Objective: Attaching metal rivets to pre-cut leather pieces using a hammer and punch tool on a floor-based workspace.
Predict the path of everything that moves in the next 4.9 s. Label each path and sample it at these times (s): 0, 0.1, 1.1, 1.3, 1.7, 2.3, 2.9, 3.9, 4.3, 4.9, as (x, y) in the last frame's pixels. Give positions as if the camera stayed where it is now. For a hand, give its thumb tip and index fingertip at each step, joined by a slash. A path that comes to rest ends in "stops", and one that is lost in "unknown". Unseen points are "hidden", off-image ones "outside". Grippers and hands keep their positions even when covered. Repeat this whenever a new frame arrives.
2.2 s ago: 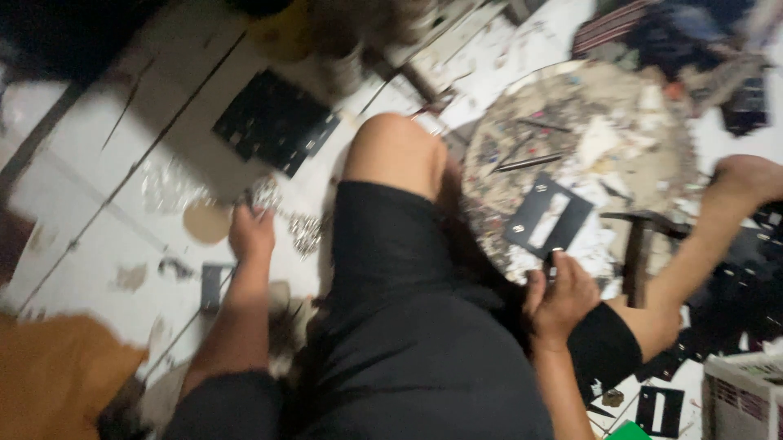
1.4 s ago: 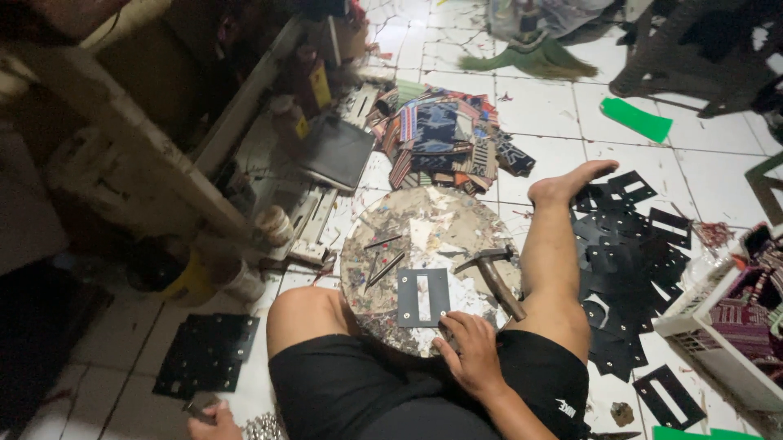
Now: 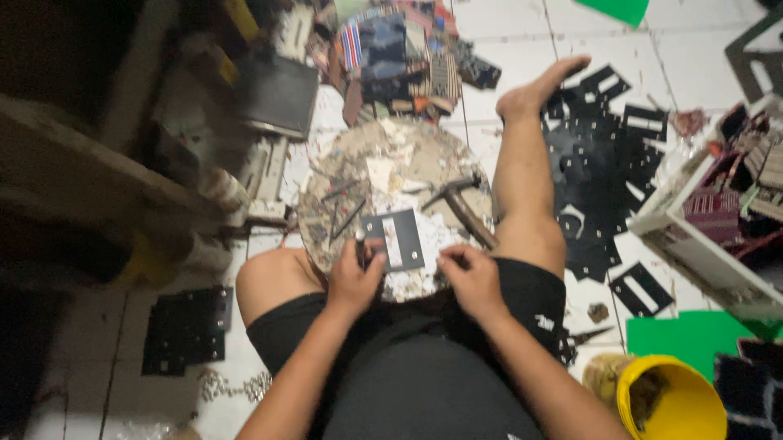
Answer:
black slotted leather piece: (393, 241) (393, 241) (403, 257) stops
thick metal punch: (361, 248) (366, 244) (391, 234) stops
left hand: (385, 255)/(369, 254) (386, 249)/(371, 246) (396, 250)/(386, 236) stops
right hand: (441, 260)/(443, 254) (443, 255)/(446, 247) (423, 242)/(425, 233) (413, 238)/(414, 232) (411, 238)/(412, 232) stops

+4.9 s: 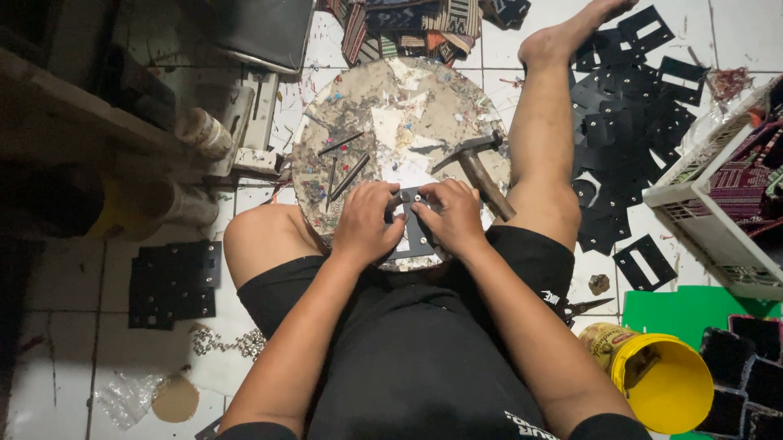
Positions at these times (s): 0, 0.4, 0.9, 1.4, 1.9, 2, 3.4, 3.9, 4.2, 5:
thick metal punch: (396, 203) (398, 201) (399, 200) (378, 187) (382, 183) (380, 181) (404, 188) (404, 188) (408, 188) (416, 189)
left hand: (403, 217)/(392, 204) (404, 218)/(392, 204) (403, 217)/(393, 205) (383, 199)/(392, 190) (391, 191)/(399, 181) (390, 191)/(397, 180) (409, 194)/(411, 182) (411, 194)/(413, 183) (417, 197)/(416, 188) (417, 200)/(416, 188)
right hand: (415, 208)/(421, 194) (419, 205)/(419, 197) (418, 205)/(420, 196) (423, 220)/(425, 201) (421, 219)/(423, 203) (422, 220)/(423, 202) (422, 220)/(425, 204) (421, 221)/(425, 204) (421, 221)/(424, 203) (455, 199)/(460, 187)

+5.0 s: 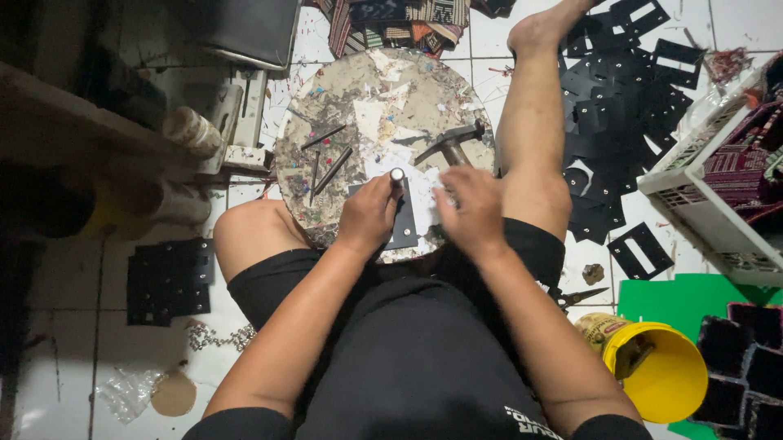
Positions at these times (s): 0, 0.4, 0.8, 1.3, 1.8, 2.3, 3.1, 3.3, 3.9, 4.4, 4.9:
black slotted leather piece: (396, 221) (396, 221) (396, 221) (396, 221) (396, 221) (396, 221) (383, 224) (399, 234) (416, 236) (422, 250) (412, 249)
thick metal punch: (396, 180) (399, 181) (406, 179) (406, 181) (401, 192) (401, 187) (350, 189) (365, 210) (359, 208) (336, 204) (339, 216)
wooden-handled hammer: (455, 154) (459, 152) (458, 168) (439, 168) (426, 188) (427, 181) (446, 173) stops
left hand: (398, 190)/(397, 179) (399, 191)/(399, 181) (401, 194)/(402, 183) (399, 197)/(401, 183) (403, 198)/(398, 191) (401, 198)/(400, 187) (371, 195)/(378, 186) (389, 209)/(394, 193) (376, 212)/(385, 209) (367, 211)/(363, 214) (382, 224)/(356, 230)
right hand: (435, 188)/(440, 176) (464, 171)/(477, 161) (460, 196)/(469, 190) (442, 193)/(461, 197) (425, 212)/(456, 211) (428, 212)/(457, 210) (443, 199)/(461, 181) (404, 219)/(408, 202) (426, 227)/(428, 227) (443, 226)/(438, 220) (436, 228)/(430, 218)

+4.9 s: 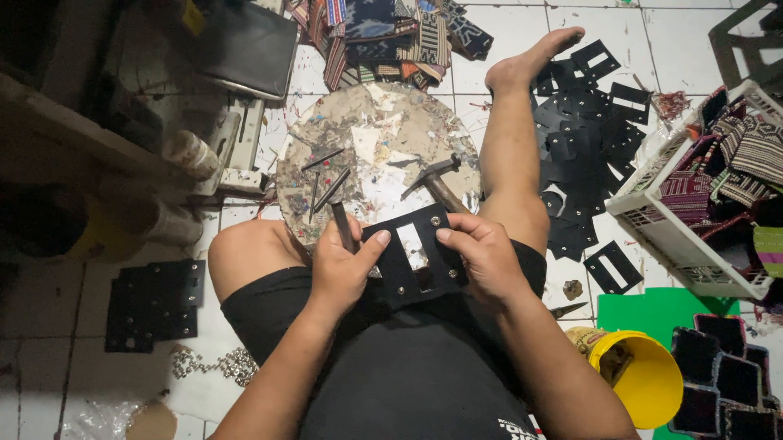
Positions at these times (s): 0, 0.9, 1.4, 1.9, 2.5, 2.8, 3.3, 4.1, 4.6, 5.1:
black slotted leather piece: (414, 254) (382, 240) (387, 236) (400, 241) (402, 255) (383, 249) (374, 244) (374, 246) (388, 245) (405, 250)
thick metal punch: (343, 226) (334, 240) (344, 240) (357, 249) (361, 250) (328, 243) (307, 241) (308, 242) (310, 237) (315, 242)
left hand: (383, 233)/(358, 239) (372, 241)/(352, 247) (381, 241)/(364, 253) (389, 248)/(373, 263) (398, 259)/(371, 268) (363, 238)/(344, 251) (345, 233)/(326, 248) (347, 235)/(327, 249) (354, 239)/(326, 243) (368, 240)/(336, 250)
right hand: (436, 234)/(429, 226) (393, 242)/(385, 233) (398, 250)/(394, 234) (409, 249)/(411, 249) (416, 257)/(428, 270) (387, 276)/(388, 256) (390, 267)/(389, 264) (389, 270)/(393, 277) (409, 262)/(407, 258) (443, 247)/(444, 256)

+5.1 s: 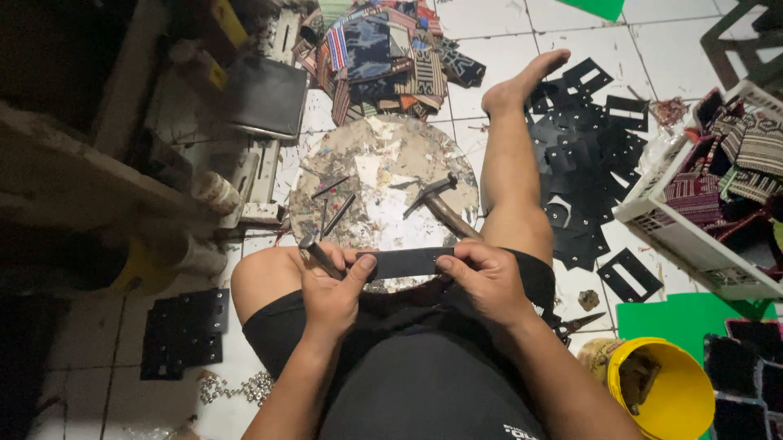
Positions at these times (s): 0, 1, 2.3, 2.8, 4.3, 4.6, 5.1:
black slotted leather piece: (406, 263) (412, 247) (393, 264) (392, 278) (385, 272) (396, 278) (397, 271)
thick metal punch: (323, 259) (301, 268) (357, 282) (367, 287) (360, 284) (358, 278) (367, 279)
left hand: (371, 256)/(343, 266) (344, 258)/(324, 272) (386, 280)/(370, 296) (389, 287)/(381, 296) (391, 282)/(386, 286) (387, 282)/(378, 291) (387, 287)/(380, 287)
right hand: (442, 258)/(444, 266) (439, 257)/(439, 250) (397, 295)/(399, 264) (402, 283)/(391, 269) (406, 289)/(403, 265) (409, 274)/(401, 271) (414, 268)/(422, 282)

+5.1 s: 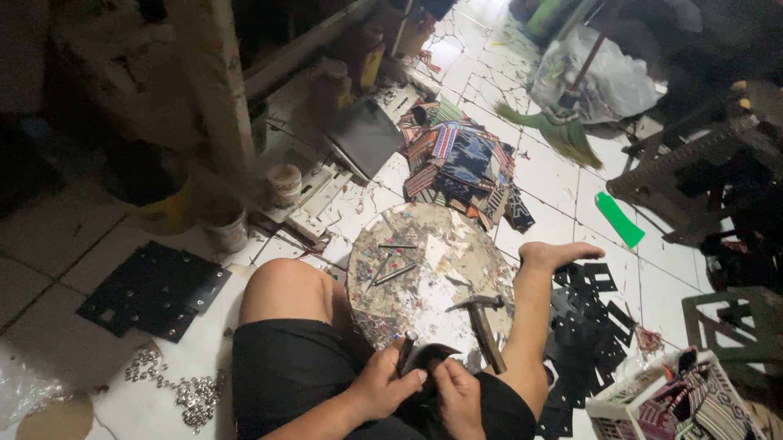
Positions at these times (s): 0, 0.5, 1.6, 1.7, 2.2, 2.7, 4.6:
black slotted leather piece: (429, 359) (414, 337) (397, 351) (396, 352) (368, 326) (145, 293) hidden
thick metal punch: (406, 353) (371, 331) (349, 319) (351, 320) (327, 300) (79, 324) hidden
left hand: (422, 372)/(414, 367) (396, 346)/(378, 344) (381, 331)/(361, 333) (382, 332)/(363, 333) (358, 306)/(337, 312) (118, 302)/(116, 313) unknown
right hand: (439, 364)/(439, 381) (442, 351)/(437, 355) (425, 362)/(426, 352) (428, 361)/(430, 350) (439, 349)/(438, 341) (440, 351)/(439, 343) (524, 385)/(527, 386)

